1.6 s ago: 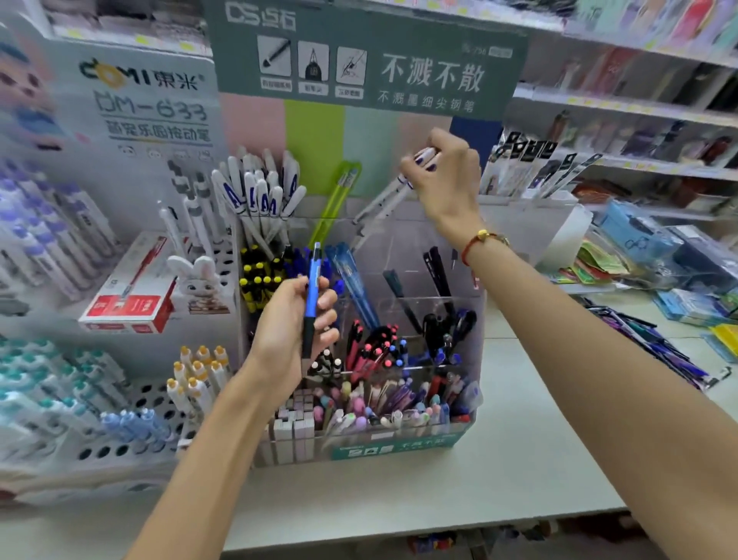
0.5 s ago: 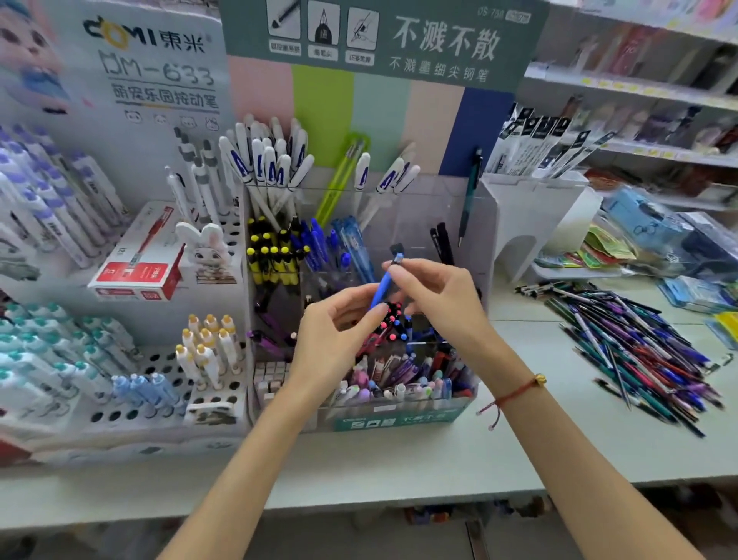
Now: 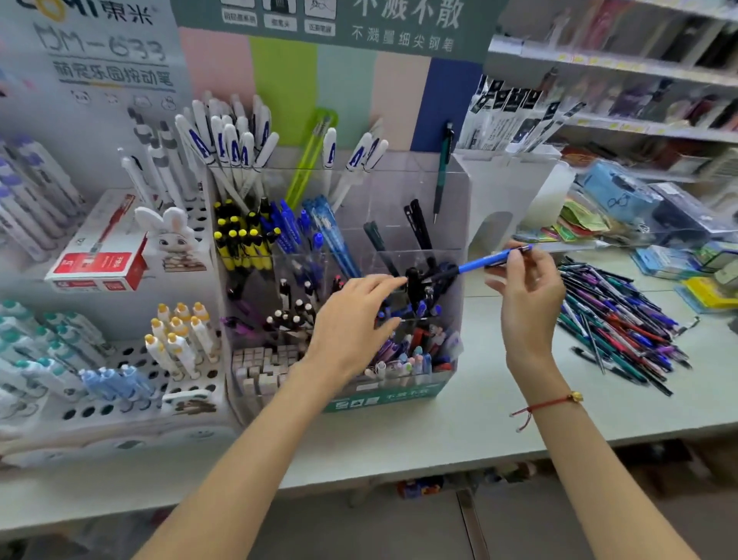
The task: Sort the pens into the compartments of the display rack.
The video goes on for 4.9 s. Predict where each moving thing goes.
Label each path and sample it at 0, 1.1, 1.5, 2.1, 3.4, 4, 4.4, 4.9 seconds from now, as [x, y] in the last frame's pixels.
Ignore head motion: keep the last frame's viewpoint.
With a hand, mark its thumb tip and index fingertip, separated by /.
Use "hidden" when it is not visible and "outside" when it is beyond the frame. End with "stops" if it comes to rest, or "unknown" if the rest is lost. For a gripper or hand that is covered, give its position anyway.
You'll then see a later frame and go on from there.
bunch of black and white pens: hidden hidden hidden [516, 264] [522, 312] [528, 311] [547, 310] [559, 322]
black capped pen: hidden hidden hidden hidden hidden [594, 279] [594, 289] [596, 300]
left hand: [399, 313]/[405, 271] [409, 289]/[420, 269] [559, 306]/[558, 292] [524, 278]/[514, 263] [517, 321]/[502, 304] [539, 314]/[541, 311] [560, 308]/[558, 315] [579, 311]/[575, 326]
right hand: [516, 253]/[506, 243] [460, 307]/[458, 283] [604, 349]/[593, 346] [579, 345]/[583, 320] [580, 326]/[577, 326] [587, 293]/[591, 298] [576, 297]/[571, 303] [575, 301]/[558, 302]

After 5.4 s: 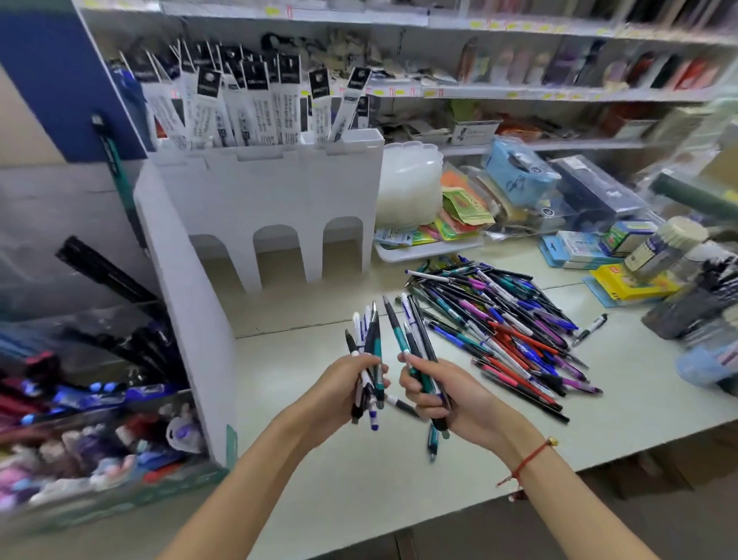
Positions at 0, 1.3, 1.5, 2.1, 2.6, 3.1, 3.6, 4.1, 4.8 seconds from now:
bunch of black and white pens: [367, 364] outside outside outside outside outside outside outside outside
black capped pen: [427, 346] [29, 416] [85, 342] [165, 229] [114, 272] [41, 287] stops
pair of teal pens: [409, 352] outside outside outside outside outside outside outside outside
left hand: [381, 357]/[389, 367] outside/[28, 443] outside outside/[1, 385] outside/[7, 388] outside outside outside outside
right hand: [402, 356]/[394, 364] outside [33, 389]/[37, 453] [100, 268]/[141, 276] [76, 235]/[76, 227] outside/[9, 384] outside outside [13, 175]/[65, 149]

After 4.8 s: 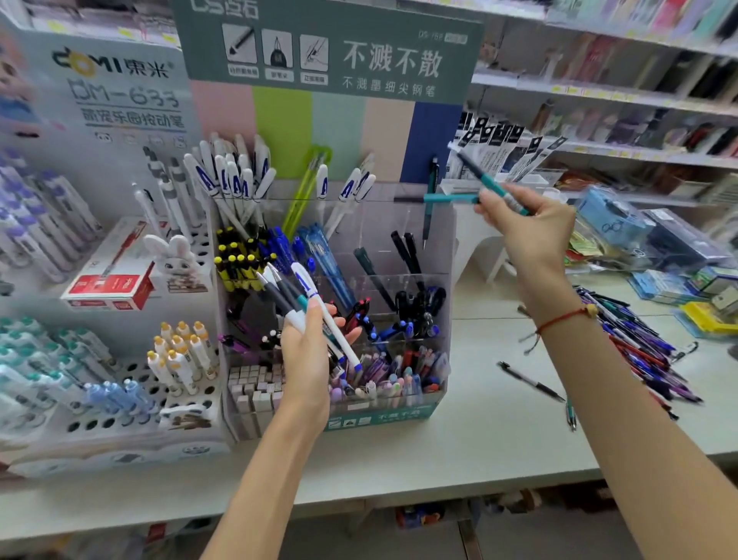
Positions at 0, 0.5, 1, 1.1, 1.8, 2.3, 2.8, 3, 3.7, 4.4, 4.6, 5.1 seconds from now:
bunch of black and white pens: [302, 312] [311, 298] [346, 293] [353, 297] [388, 300] [313, 268] [305, 272] [308, 270] [332, 271] [312, 291] [334, 279] [348, 291]
pair of teal pens: [479, 191] [494, 188] [428, 207] [433, 205] [431, 196] [431, 196] [431, 196] [431, 196] [431, 196] [431, 196] [431, 196] hidden
pair of white pens with blue clips: [325, 314] [339, 304] [371, 299] [378, 302] [409, 314] [414, 180] [393, 154] [357, 177] [349, 180] stops
white pen with blue clip: hidden hidden hidden hidden hidden hidden [311, 259] [320, 254] [355, 250] [357, 188] stops
teal pen with black grip: hidden hidden hidden hidden [404, 298] [321, 271] [318, 275] [328, 275] [352, 284] [328, 279] [345, 265] [439, 185]
left hand: [314, 296]/[334, 309] [328, 286]/[345, 298] [366, 275]/[383, 293] [373, 282]/[391, 299] [417, 294]/[431, 318] [331, 257]/[344, 258] [328, 263]/[341, 261] [332, 260]/[350, 264] [363, 266]/[378, 279] [327, 271]/[346, 266] [349, 261]/[367, 255] [350, 262]/[376, 266]
right hand: [480, 193]/[490, 182] [501, 190]/[512, 167] [421, 191]/[430, 174] [431, 190]/[447, 166] [420, 267]/[409, 270] [448, 165]/[441, 164] [421, 120]/[417, 134] [365, 151]/[368, 156] [355, 233]/[354, 218] [369, 198]/[369, 188] [365, 280]/[362, 284] [464, 144]/[469, 152]

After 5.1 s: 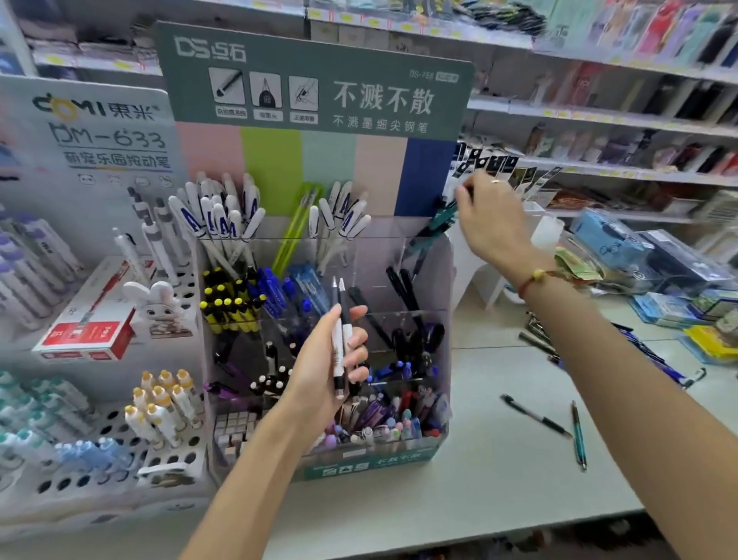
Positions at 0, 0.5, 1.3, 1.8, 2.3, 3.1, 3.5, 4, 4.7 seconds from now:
bunch of black and white pens: [340, 337] [314, 331] [381, 330] [275, 351] [293, 377] hidden hidden hidden hidden
white pen with black grip: [536, 416] [536, 416] [536, 416] [536, 416] [536, 416] [536, 416] [574, 439] [573, 405] [563, 395]
teal pen with black grip: [579, 435] [579, 435] [579, 435] [579, 435] [579, 435] [579, 435] [602, 443] [596, 407] [596, 407]
long black pen: hidden hidden hidden hidden hidden hidden [629, 403] [629, 403] [644, 427]
left hand: [342, 305]/[370, 308] [304, 309]/[338, 299] [259, 387]/[260, 362] [233, 373]/[253, 328] [277, 397]/[283, 346] [514, 407]/[533, 395] [575, 445]/[593, 416] [588, 409]/[568, 377] [550, 389]/[543, 390]
right hand: [459, 180]/[464, 188] [366, 299]/[357, 324] [378, 314]/[371, 325] [273, 357]/[279, 334] [326, 392]/[319, 351] [629, 427]/[629, 399] [636, 415]/[633, 396] [607, 429]/[617, 399] [589, 394]/[581, 358]

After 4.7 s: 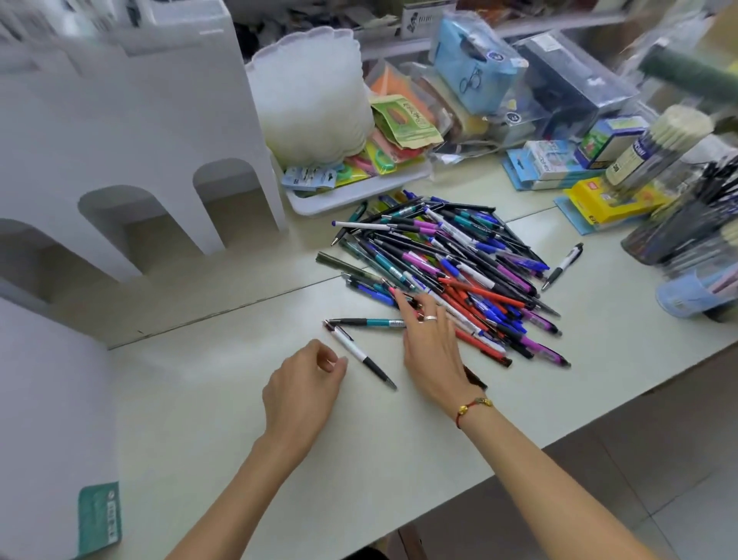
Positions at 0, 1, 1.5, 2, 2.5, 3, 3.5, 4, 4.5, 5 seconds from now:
white pen with black grip: [361, 356] [317, 350] [315, 319] [301, 321] [325, 311] hidden hidden hidden hidden hidden
teal pen with black grip: [369, 323] [326, 355] [330, 347] [311, 327] [333, 318] [326, 304] [262, 348] outside hidden hidden
pink pen with black grip: hidden [353, 343] [352, 342] [338, 332] [342, 356] [324, 359] [297, 364] outside hidden outside
olive green pen: [348, 269] [348, 269] [348, 269] [336, 292] [354, 329] [357, 315] [283, 306] outside hidden hidden
blue pen with gray grip: [371, 292] [346, 320] [349, 312] [343, 326] [329, 345] [310, 372] [283, 408] outside outside hidden
long black pen: [470, 375] [410, 408] [371, 270] [332, 305] [344, 391] [312, 406] [264, 428] outside outside hidden
teal pen with black grip: hidden [344, 294] [341, 290] [347, 321] hidden hidden hidden hidden hidden hidden
left hand: [339, 354]/[333, 355] [342, 286]/[324, 253] [333, 343]/[300, 327] [326, 327]/[300, 329] [358, 359]/[315, 332] [328, 334]/[308, 323] [310, 341]/[316, 359] outside unknown
right hand: [415, 331]/[402, 283] [438, 411]/[419, 362] [387, 288]/[387, 279] [348, 323]/[355, 301] [412, 361]/[412, 332] [407, 366]/[410, 330] [330, 310]/[315, 313] outside unknown

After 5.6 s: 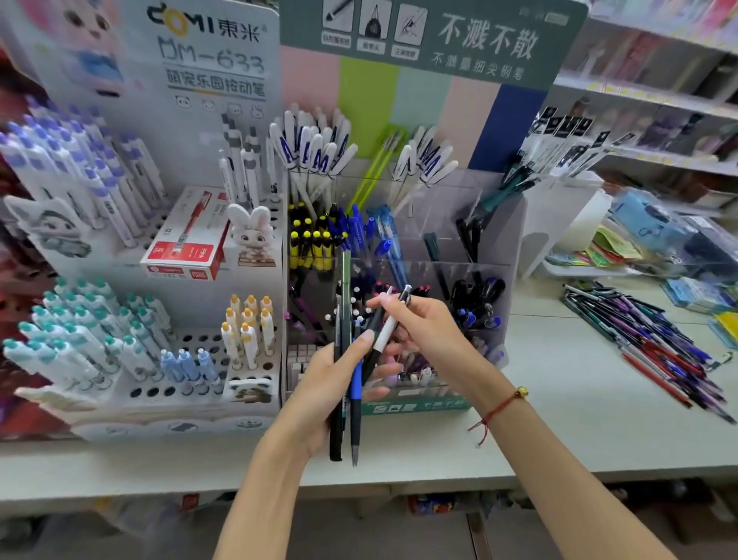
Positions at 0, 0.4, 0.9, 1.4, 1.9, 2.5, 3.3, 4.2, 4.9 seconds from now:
white pen with black grip: [386, 329] [425, 271] [369, 283] hidden hidden hidden hidden hidden hidden
teal pen with black grip: hidden hidden hidden [313, 318] [466, 265] [503, 189] [511, 182] stops
olive green pen: [346, 300] [270, 283] [267, 294] [277, 300] [376, 273] [419, 265] [498, 255] hidden hidden
blue pen with gray grip: [355, 398] [308, 367] [303, 369] [323, 371] [438, 326] [437, 298] [418, 315] [430, 297] [511, 282]
long black pen: [337, 416] [306, 406] [299, 412] [316, 412] [451, 360] [431, 355] [401, 366] [430, 354] [376, 373]
teal pen with black grip: hidden hidden hidden hidden hidden hidden hidden [425, 310] [368, 318]
left hand: [374, 329]/[391, 337] [305, 306]/[320, 302] [308, 315]/[322, 306] [315, 311]/[335, 299] [420, 280]/[431, 276] [445, 268]/[459, 284] [430, 278]/[443, 292] [429, 277]/[443, 259] [370, 292]/[380, 304]
right hand: [383, 294]/[367, 310] [448, 249]/[431, 264] [361, 284]/[367, 265] [364, 294]/[370, 275] [501, 293]/[497, 290] [508, 165]/[508, 157] [516, 228]/[505, 224] [436, 313]/[426, 310] [500, 283]/[544, 242]

